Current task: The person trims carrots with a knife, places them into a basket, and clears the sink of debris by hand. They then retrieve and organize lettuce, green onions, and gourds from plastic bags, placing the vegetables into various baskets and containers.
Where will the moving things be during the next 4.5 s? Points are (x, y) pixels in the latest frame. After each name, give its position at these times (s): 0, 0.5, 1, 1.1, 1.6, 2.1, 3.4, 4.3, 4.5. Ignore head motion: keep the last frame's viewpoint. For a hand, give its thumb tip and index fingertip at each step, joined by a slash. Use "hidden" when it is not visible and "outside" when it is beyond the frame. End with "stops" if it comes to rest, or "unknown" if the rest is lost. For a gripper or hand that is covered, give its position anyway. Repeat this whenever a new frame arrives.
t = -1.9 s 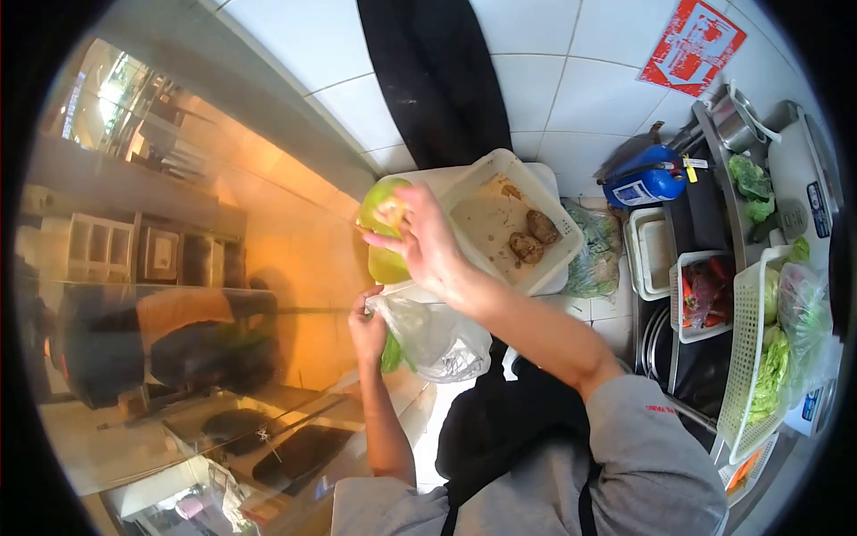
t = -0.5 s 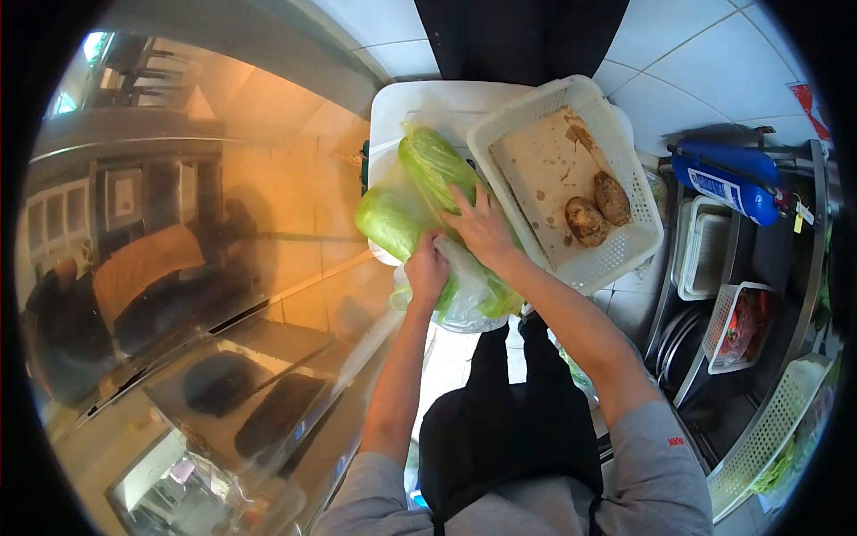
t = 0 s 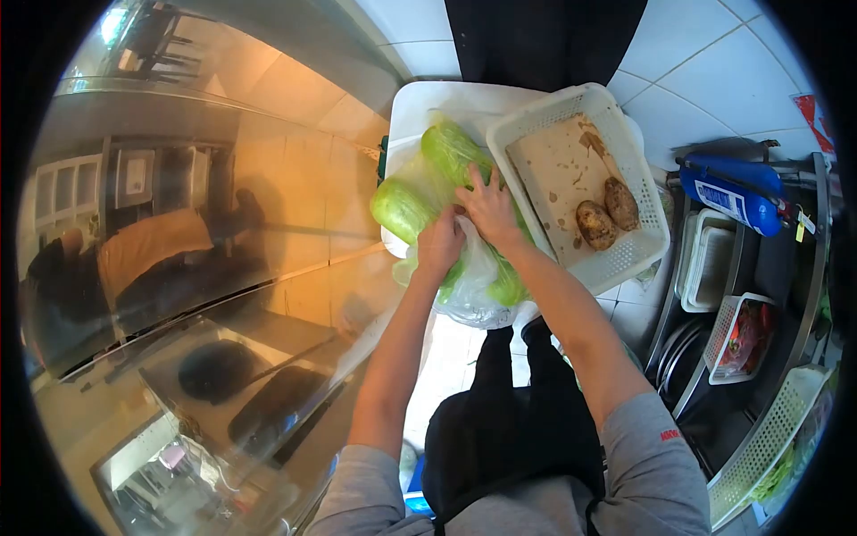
long pale green gourd: (431, 236) (431, 236) (431, 236) (431, 236) (431, 236) (431, 236) (435, 207) (564, 127) (597, 121)
yellow plastic bag: (449, 208) (442, 204) (449, 207) (451, 210) (452, 208) (450, 205) (445, 160) (443, 140) (464, 176)
white plastic bag with green leaf scraps: (469, 288) (458, 302) (460, 301) (461, 299) (463, 299) (447, 309) (430, 278) (505, 268) (492, 277)
left hand: (459, 221)/(458, 212) (464, 249)/(452, 242) (449, 261)/(445, 254) (446, 263)/(443, 255) (455, 265)/(446, 261) (417, 286)/(410, 289) (349, 142)/(359, 148) (485, 214)/(494, 183) (455, 248)/(462, 239)
right hand: (467, 199)/(466, 190) (472, 185)/(470, 174) (477, 184)/(473, 167) (471, 212)/(462, 195) (458, 171)/(453, 161) (454, 141)/(449, 124) (451, 255)/(478, 185) (544, 160)/(596, 129) (571, 142)/(619, 119)

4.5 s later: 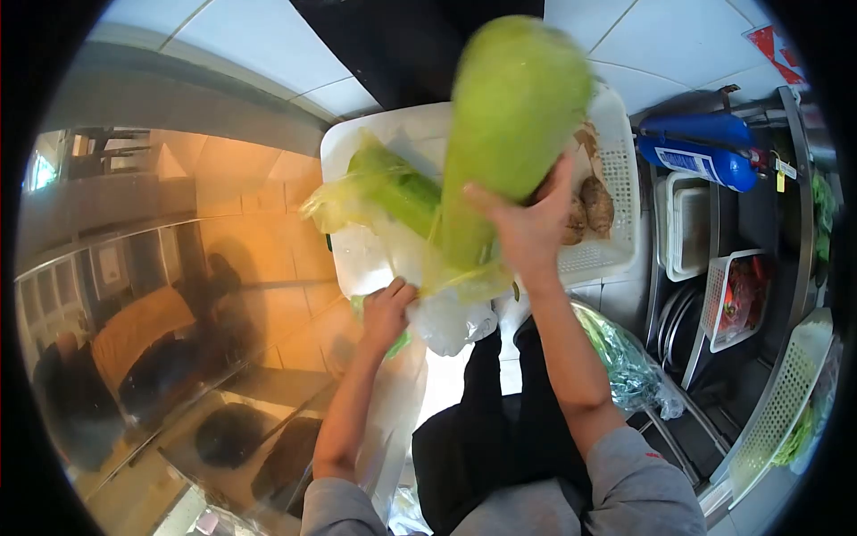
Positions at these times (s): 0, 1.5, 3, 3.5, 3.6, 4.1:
long pale green gourd: (506, 141) (482, 184) stops
long green gourd with curved stem: (415, 198) (400, 215) (538, 307) (626, 318) (605, 272) (550, 176)
yellow plastic bag: (395, 221) (376, 213) (355, 242) (399, 250) (416, 306) (438, 261)
white plastic bag with green leaf scraps: (446, 319) (434, 354) (392, 331) (402, 336) (416, 359) (443, 328)
left hand: (403, 298)/(407, 287) (438, 325)/(425, 302) (271, 265)/(283, 252) (249, 270)/(272, 255) (302, 333)/(331, 327) (422, 212)/(428, 212)
right hand: (479, 177)/(535, 129) (391, 251)/(422, 192) (573, 358)/(546, 278) (644, 355)/(638, 291) (621, 301)/(619, 244) (579, 269)/(577, 273)

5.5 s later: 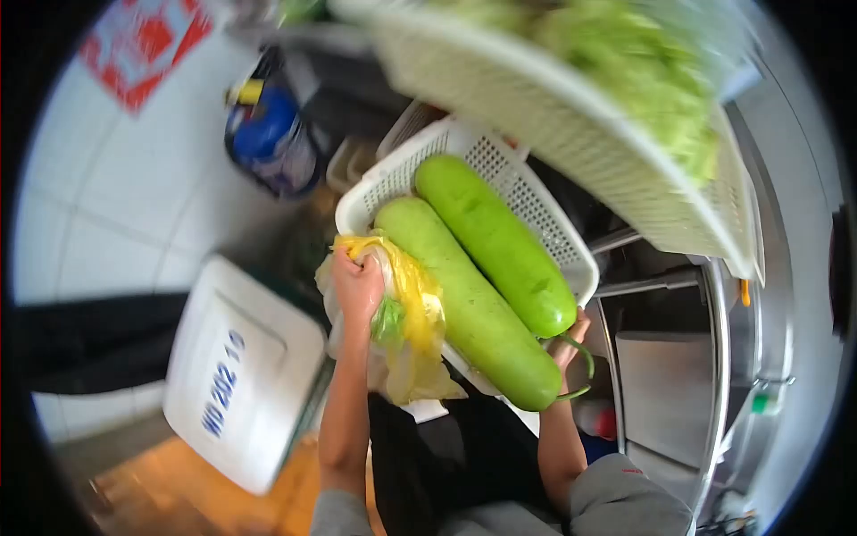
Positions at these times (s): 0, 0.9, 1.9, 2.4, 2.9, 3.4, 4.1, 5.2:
long pale green gourd: (469, 301) (530, 166) hidden hidden hidden hidden hidden hidden
long green gourd with curved stem: (498, 244) (545, 176) (550, 139) (578, 141) hidden hidden hidden hidden
yellow plastic bag: (408, 315) (428, 147) (520, 177) (535, 169) (532, 177) (455, 178) (472, 179) (456, 212)
white plastic bag with green leaf scraps: (368, 315) (422, 230) (444, 197) (462, 229) (452, 211) (410, 243) (410, 225) (431, 261)
white basket with cardboard liner and taro: (469, 255) (524, 191) (560, 159) (577, 150) (563, 147) hidden hidden hidden
left hand: (365, 255)/(359, 246) (485, 111)/(490, 98) (518, 129)/(520, 120) (513, 145)/(514, 130) (498, 161)/(495, 145) (410, 194)/(407, 178) (425, 198)/(420, 190) (406, 204)/(398, 190)
right hand: (583, 309)/(560, 297) (595, 225)/(580, 220) (588, 152)/(601, 161) (584, 169)/(589, 169) (589, 144)/(602, 145) (540, 112)/(553, 108) (581, 114)/(589, 109) (773, 264)/(755, 271)

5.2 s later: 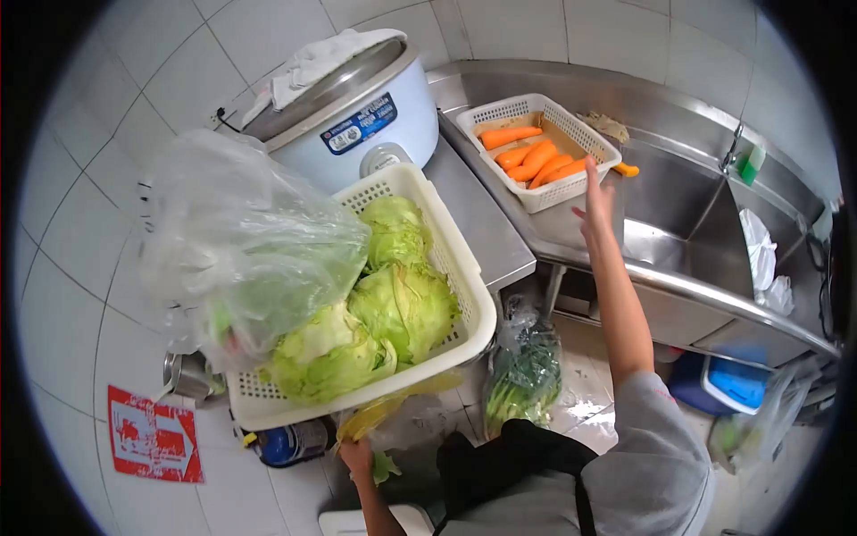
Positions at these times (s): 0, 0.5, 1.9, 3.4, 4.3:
yellow plastic bag: (388, 406) (406, 455) (418, 421) (475, 390) (544, 416)
white plastic bag with green leaf scraps: (402, 440) (420, 501) (422, 452) (415, 405) (521, 448)
white basket of carrots: (538, 150) (554, 144) (561, 440) (488, 307) (526, 298)
left hand: (361, 431)/(354, 425) (374, 481)/(363, 477) (412, 403)/(419, 410) (383, 378)/(399, 375) (547, 427)/(552, 437)
right hand: (582, 166)/(588, 179) (585, 167)/(579, 172) (605, 492)/(600, 494) (483, 305)/(479, 308) (551, 430)/(532, 437)

